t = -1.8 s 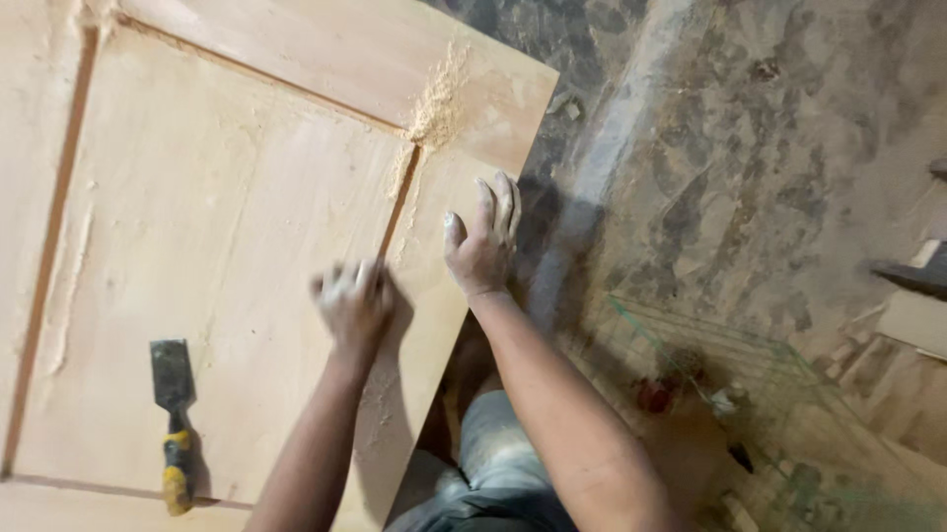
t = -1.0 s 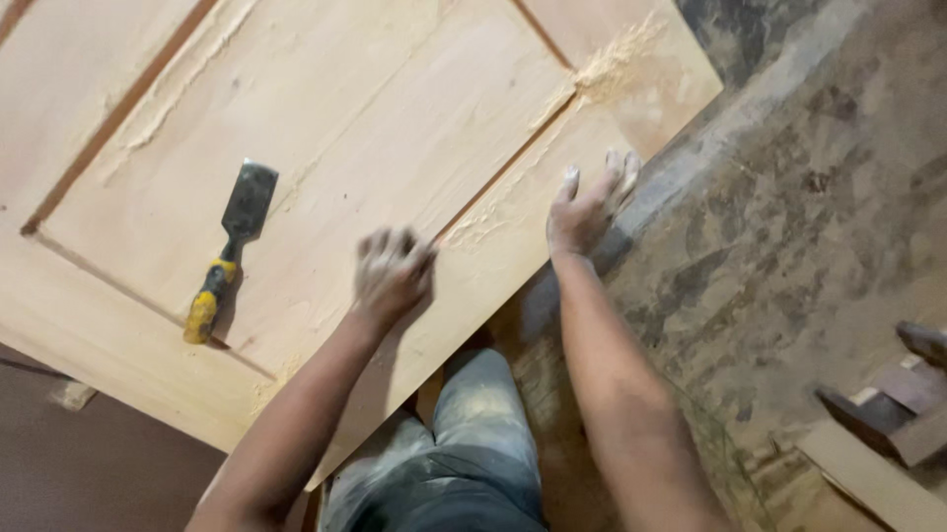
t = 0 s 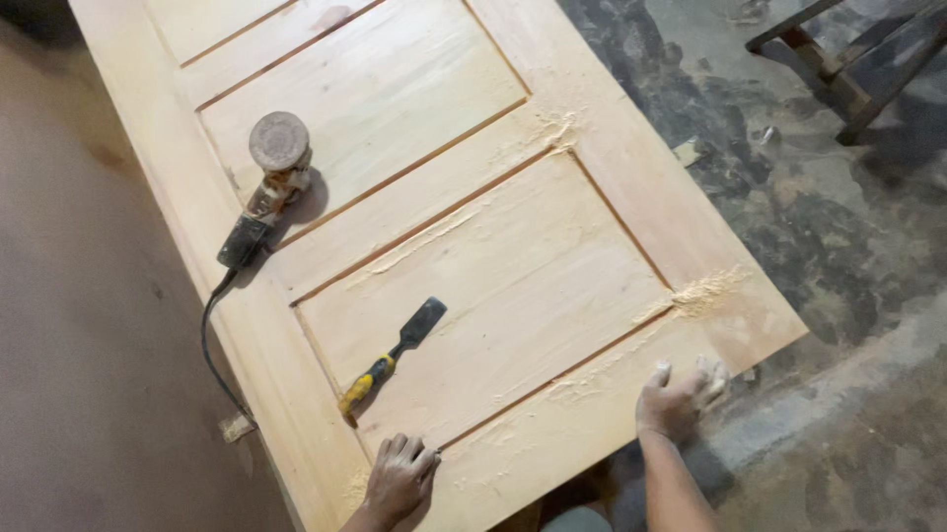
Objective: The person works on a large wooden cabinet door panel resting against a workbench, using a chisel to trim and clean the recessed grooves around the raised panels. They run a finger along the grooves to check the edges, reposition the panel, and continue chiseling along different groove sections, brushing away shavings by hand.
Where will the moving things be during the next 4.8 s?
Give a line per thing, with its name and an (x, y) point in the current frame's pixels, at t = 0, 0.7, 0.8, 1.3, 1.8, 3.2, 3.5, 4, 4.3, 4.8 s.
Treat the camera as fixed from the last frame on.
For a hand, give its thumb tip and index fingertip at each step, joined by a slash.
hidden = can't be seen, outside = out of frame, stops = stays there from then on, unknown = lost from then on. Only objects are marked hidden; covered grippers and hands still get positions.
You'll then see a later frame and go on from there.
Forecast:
small folded brown sandpaper: (436, 452) (656, 326) (655, 313) (652, 286) (641, 266) (581, 194) (603, 217) (574, 179) (610, 226) (623, 241)
left hand: (454, 453)/(448, 444) (666, 318)/(658, 320) (658, 308)/(648, 308) (521, 222)/(483, 199) (512, 246)/(478, 220) (514, 247)/(481, 220) (516, 247)/(483, 222) (519, 245)/(485, 220) (519, 238)/(484, 214) (521, 236)/(485, 213)
right hand: (668, 359)/(710, 352) (665, 344)/(668, 325) (661, 322)/(660, 310) (645, 279)/(643, 271) (637, 263)/(636, 257) (589, 203)/(589, 203) (595, 210)/(594, 207) (576, 182)/(576, 182) (603, 218)/(602, 214) (614, 232)/(612, 227)

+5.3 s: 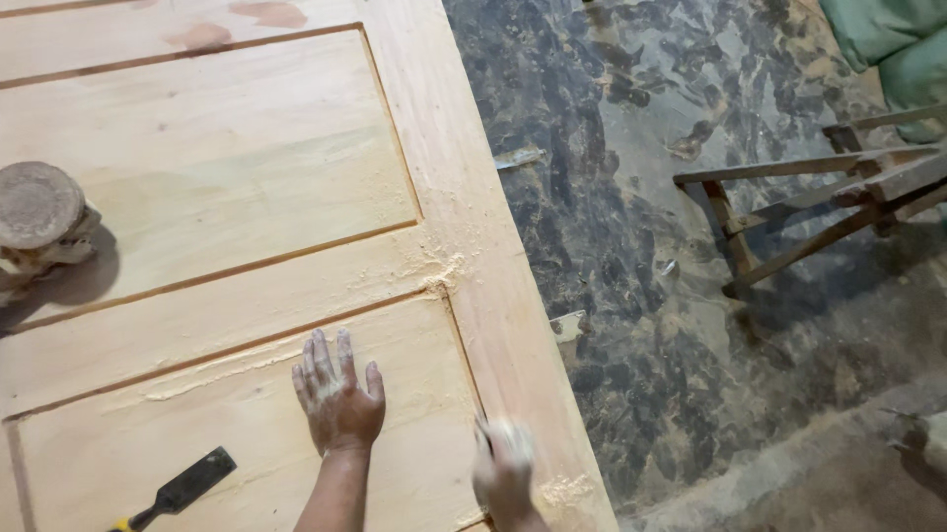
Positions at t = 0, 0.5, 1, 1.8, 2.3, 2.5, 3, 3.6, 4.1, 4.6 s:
small folded brown sandpaper: (482, 430) (502, 479) (460, 370) (470, 380) (505, 475) (497, 458) (502, 464) (472, 398) (467, 381) (502, 474)
left hand: (373, 363)/(340, 327) (361, 370)/(331, 331) (350, 377)/(323, 335) (363, 371)/(331, 331) (360, 375)/(331, 332) (360, 378)/(332, 332) (355, 382)/(328, 336) (347, 384)/(323, 336) (349, 381)/(323, 336) (355, 375)/(323, 336)
right hand: (476, 415)/(475, 406) (492, 467)/(492, 464) (468, 388)/(466, 381) (471, 381)/(469, 379) (499, 463)/(501, 468) (496, 463)/(496, 462) (498, 441)/(496, 444) (481, 422)/(480, 423) (469, 394)/(467, 389) (491, 450)/(489, 449)

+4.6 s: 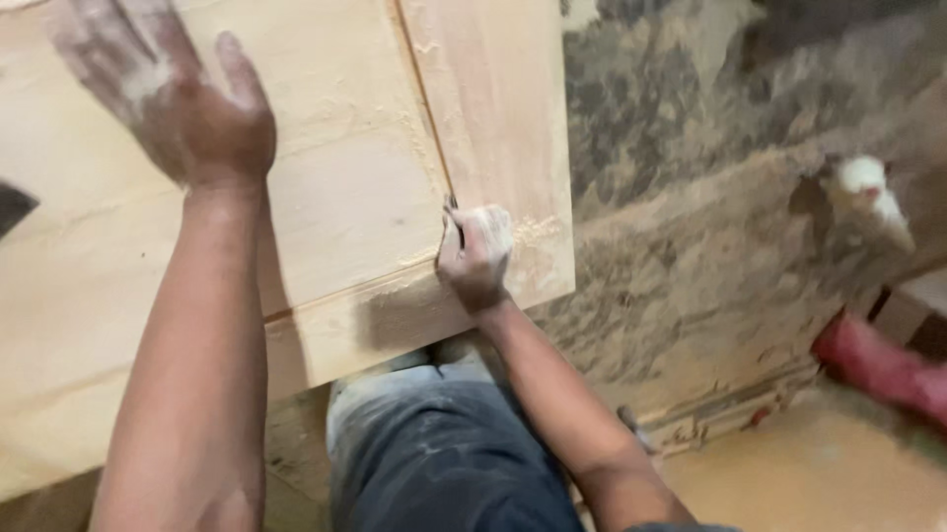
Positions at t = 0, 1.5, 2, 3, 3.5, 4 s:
small folded brown sandpaper: (454, 217) (468, 54) (456, 35) (458, 223) outside outside
left hand: (216, 61)/outside (268, 54)/outside (244, 43)/outside (397, 277)/(344, 282) (393, 292)/(358, 291) (390, 299)/(362, 301)
right hand: (441, 188)/(438, 187) (474, 29)/(479, 39) (467, 28)/(472, 32) (482, 220)/(461, 225) outside outside

